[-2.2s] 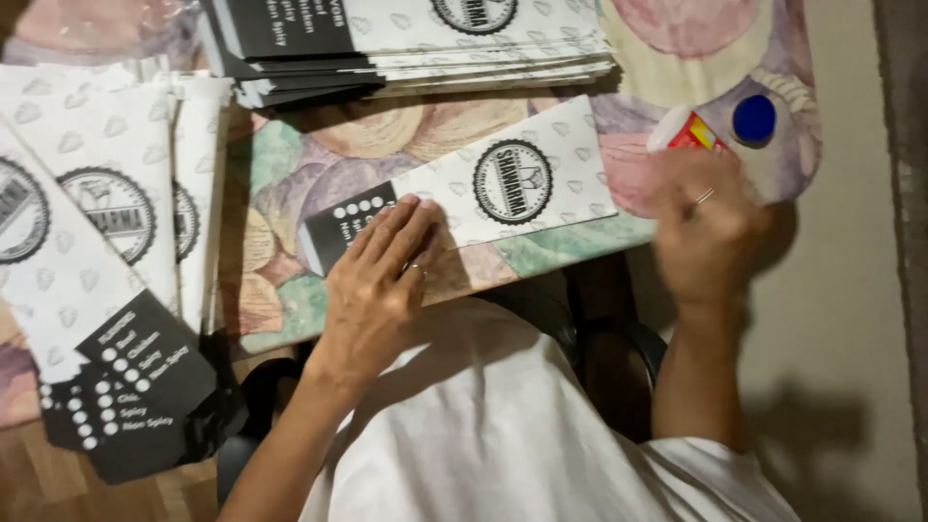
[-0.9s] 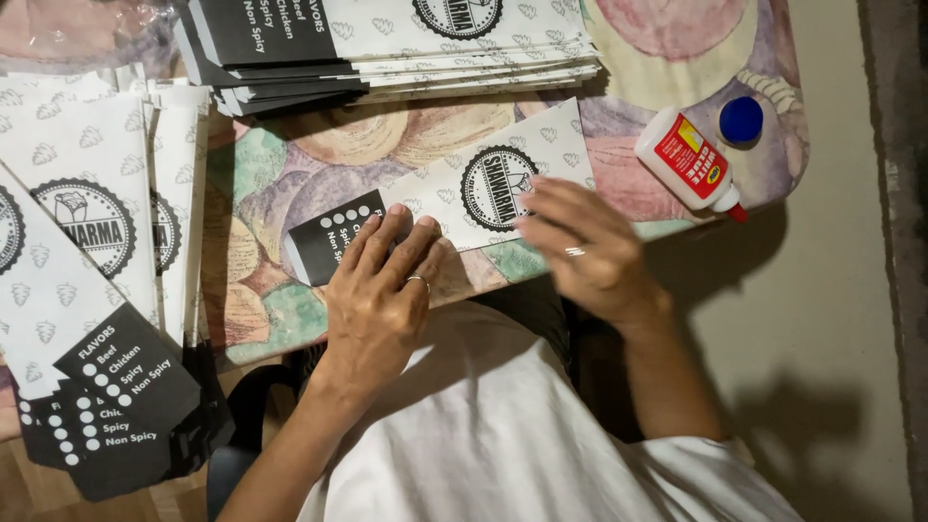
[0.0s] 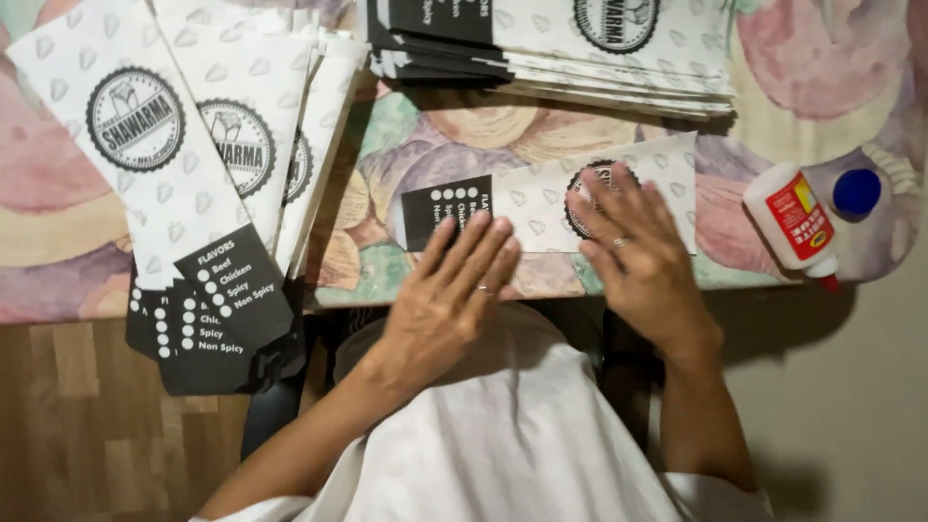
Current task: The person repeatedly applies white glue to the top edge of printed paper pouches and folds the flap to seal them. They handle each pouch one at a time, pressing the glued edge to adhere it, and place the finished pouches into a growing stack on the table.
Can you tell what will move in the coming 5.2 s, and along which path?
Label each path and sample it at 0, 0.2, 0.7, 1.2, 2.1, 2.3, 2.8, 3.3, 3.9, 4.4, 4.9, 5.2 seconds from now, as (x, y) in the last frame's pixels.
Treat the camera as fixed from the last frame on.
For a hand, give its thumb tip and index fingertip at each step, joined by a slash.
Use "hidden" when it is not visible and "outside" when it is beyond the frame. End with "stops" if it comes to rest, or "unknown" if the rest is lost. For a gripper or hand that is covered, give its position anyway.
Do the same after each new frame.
white glue bottle with red label: (792, 220) (792, 220) (792, 220) (792, 220) (792, 220) (792, 220) (792, 220) (794, 228) (733, 261) (770, 261) (545, 258) (494, 253)
left hand: (516, 279)/(520, 244) (461, 284)/(457, 261) (565, 239)/(546, 183) (548, 261)/(502, 174) (604, 338)/(629, 249) (612, 349)/(646, 260) (556, 256)/(580, 231) (518, 211)/(522, 226) (502, 176)/(491, 186) (514, 167)/(484, 190) (509, 162)/(477, 181) (510, 163)/(476, 184)
right hand: (581, 237)/(566, 193) (604, 238)/(597, 187) (603, 240)/(629, 164) (639, 204)/(686, 136) (562, 299)/(571, 271) (580, 315)/(580, 298) (780, 250)/(756, 240) (750, 259)/(803, 239) (709, 271)/(788, 281) (746, 263)/(807, 266) (518, 269)/(562, 250) (475, 267)/(510, 234)

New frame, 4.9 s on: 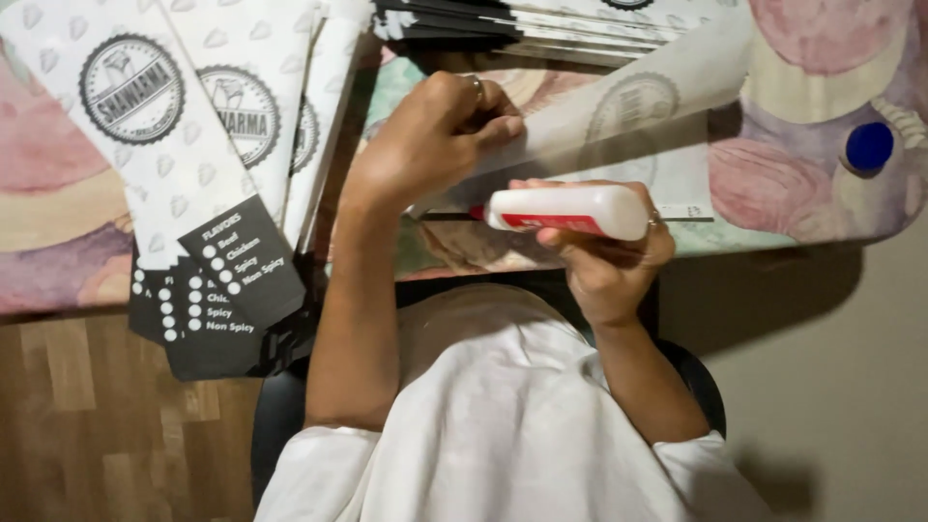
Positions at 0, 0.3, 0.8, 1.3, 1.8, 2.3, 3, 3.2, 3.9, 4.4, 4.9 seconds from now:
white glue bottle with red label: (566, 210) (512, 208) (608, 252) (784, 239) (823, 175) (823, 175) (823, 175) (823, 175) outside (747, 229) (798, 235)
printed shawarma paper pouch: (580, 152) (583, 152) (573, 162) (578, 167) (574, 183) (390, 215) (221, 146) stops
printed shawarma paper pouch: outside outside outside outside outside outside (582, 160) (592, 171) (593, 167) stops
left hand: (519, 124)/(487, 146) (520, 126)/(486, 150) (526, 253)/(551, 193) (490, 258)/(475, 222) (584, 271)/(560, 161) (298, 240)/(291, 190) (524, 208)/(532, 168) (568, 229)/(542, 185) (551, 197)/(541, 200) (536, 137)/(518, 155) (524, 133)/(511, 153)
right hand: (535, 230)/(578, 209) (491, 229)/(524, 196) (603, 265)/(591, 196) (775, 248)/(776, 201) (774, 112)/(828, 71) (628, 64)/(625, 8) (672, 205)/(629, 193) (695, 212)/(645, 202) (880, 227)/outside (710, 241)/(804, 248) (758, 240)/(850, 232)

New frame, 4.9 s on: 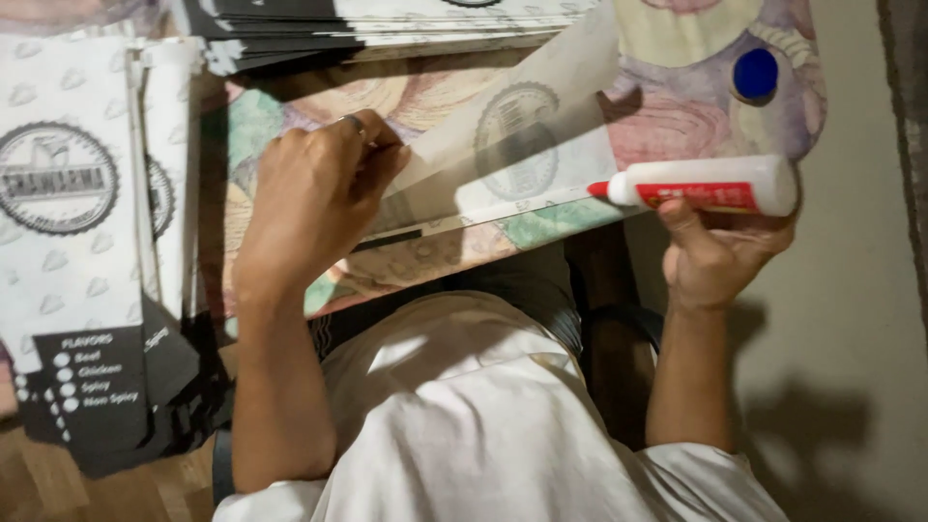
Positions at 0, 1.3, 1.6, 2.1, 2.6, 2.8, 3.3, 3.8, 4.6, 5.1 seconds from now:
white glue bottle with red label: (702, 187) (692, 127) stops
printed shawarma paper pouch: (476, 160) (464, 171) (468, 173) (469, 166) (465, 164) (462, 168) (458, 164) (470, 171) (472, 176) (479, 268)
printed shawarma paper pouch: outside outside outside outside outside outside outside outside outside (436, 15)
left hand: (393, 148)/(387, 171) (443, 234)/(441, 224) (443, 221)/(445, 225) (437, 220)/(444, 224) (437, 237)/(446, 229) (427, 253)/(439, 233) (429, 256)/(437, 236) (472, 195)/(450, 126) (511, 269)/(486, 166) (460, 313)/(473, 260)
right hand: (669, 198)/(752, 173) (721, 134)/(749, 100) (548, 200)/(542, 201) (552, 192)/(547, 196) (478, 202)/(464, 187) (514, 199)/(505, 179) (516, 161)/(484, 139) (494, 196)/(525, 87) (480, 44)/outside (515, 43)/(490, 19)

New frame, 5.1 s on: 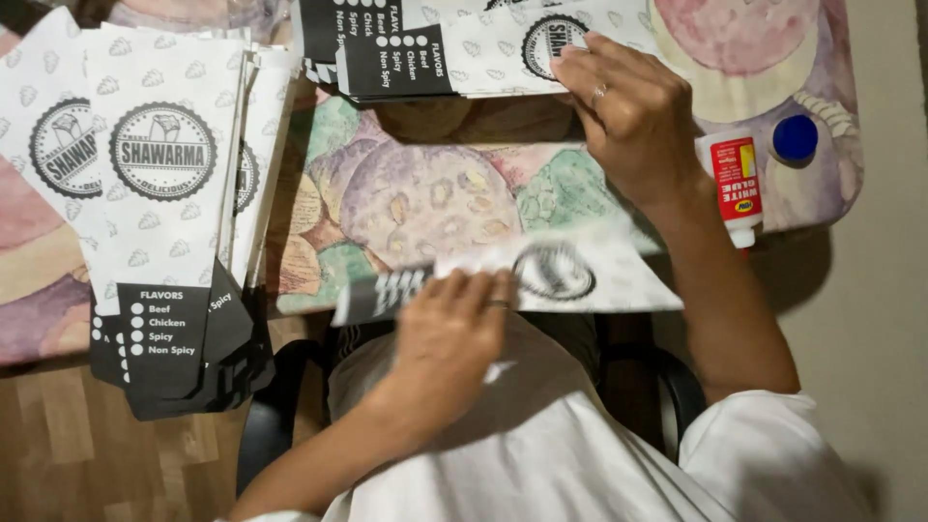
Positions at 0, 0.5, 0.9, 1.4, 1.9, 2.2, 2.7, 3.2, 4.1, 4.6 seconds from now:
white glue bottle with red label: (732, 186) (732, 186) (732, 186) (732, 186) (728, 194) (829, 226) (732, 249) (686, 249) (579, 220) (731, 179)
printed shawarma paper pouch: (510, 281) (154, 195) stops
printed shawarma paper pouch: (508, 54) (518, 181) (520, 182) (529, 178) (528, 208) (532, 213) (538, 217) (526, 217) stops
printed shawarma paper pouch: hidden (553, 124) (513, 153) stops
left hand: (486, 322)/(506, 273) (156, 195)/(77, 143) (463, 231)/(472, 207) (471, 217)/(472, 216) (470, 254)/(479, 244) (462, 228)/(453, 230) (451, 213)/(445, 222) (452, 198)/(426, 226) (454, 206)/(442, 228) (441, 264)/(439, 254)
right hand: (572, 84)/(554, 62) (573, 218)/(568, 203) (611, 221)/(609, 205) (606, 220)/(611, 211) (704, 208)/(738, 185) (805, 235)/(877, 215) (712, 253)/(779, 245) (665, 258)/(758, 230) (674, 254)/(602, 256) (765, 151)/(781, 167)

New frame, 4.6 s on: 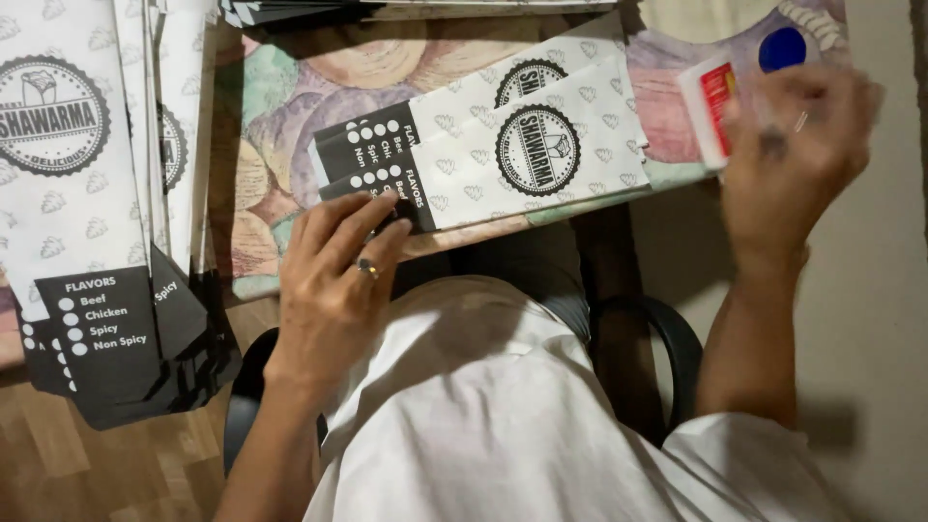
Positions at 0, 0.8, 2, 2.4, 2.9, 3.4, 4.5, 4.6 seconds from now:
printed shawarma paper pouch: (490, 165) (487, 164) (488, 173) (491, 168) (494, 168) (495, 176) (13, 198) (29, 206)
printed shawarma paper pouch: (478, 101) (478, 101) (478, 101) (478, 101) (478, 101) (478, 101) (489, 138) (488, 140)
left hand: (408, 232)/(404, 221) (394, 232)/(401, 233) (481, 213)/(450, 231) (451, 211)/(422, 157) (400, 233)/(407, 185) (488, 228)/(486, 210) outside (10, 247)/outside
right hand: (753, 73)/(770, 89) (585, 192)/(576, 191) (482, 208)/(543, 203) (529, 206)/(560, 93) (544, 200)/(581, 90) (672, 162)/(633, 92) (559, 170)/(556, 156) (556, 169)/(553, 161)

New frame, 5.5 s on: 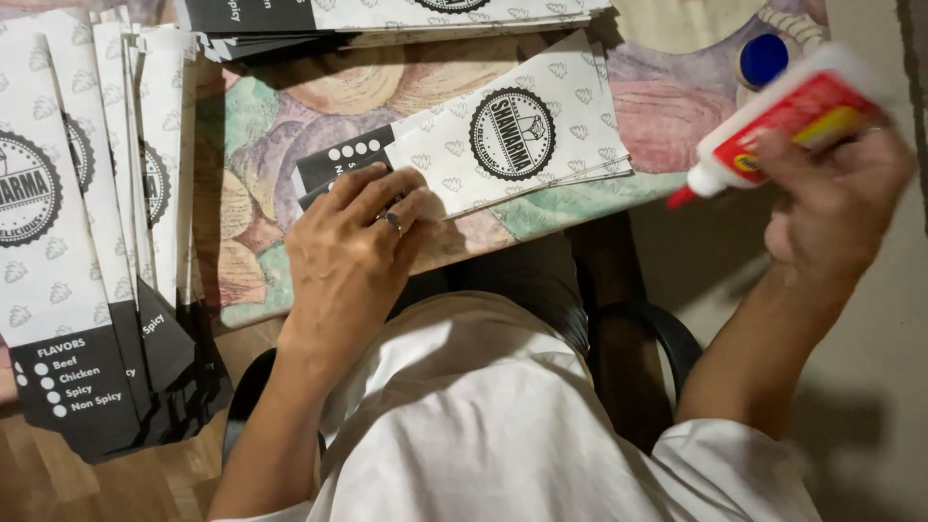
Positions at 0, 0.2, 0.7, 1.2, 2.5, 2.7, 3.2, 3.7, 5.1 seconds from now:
white glue bottle with red label: (786, 126) (803, 131) (695, 149) (735, 130) (719, 116) (717, 121) (692, 117) stops
printed shawarma paper pouch: (464, 154) (466, 153) (482, 161) (473, 148) (462, 156) stops
left hand: (439, 208)/(428, 196) (447, 209)/(432, 192) (416, 173)/(409, 187) (386, 132)/(376, 162) (430, 207)/(421, 207) (435, 211)/(427, 213) (392, 228)/(404, 216) (379, 229)/(401, 217) (417, 245)/(427, 225)
right hand: (753, 136)/(793, 128) (781, 145)/(857, 107) (668, 165)/(754, 126) (706, 140)/(778, 124) (714, 111)/(772, 96) (700, 121)/(718, 103) (542, 185)/(536, 172) (536, 177)/(529, 171) (513, 172)/(545, 179)

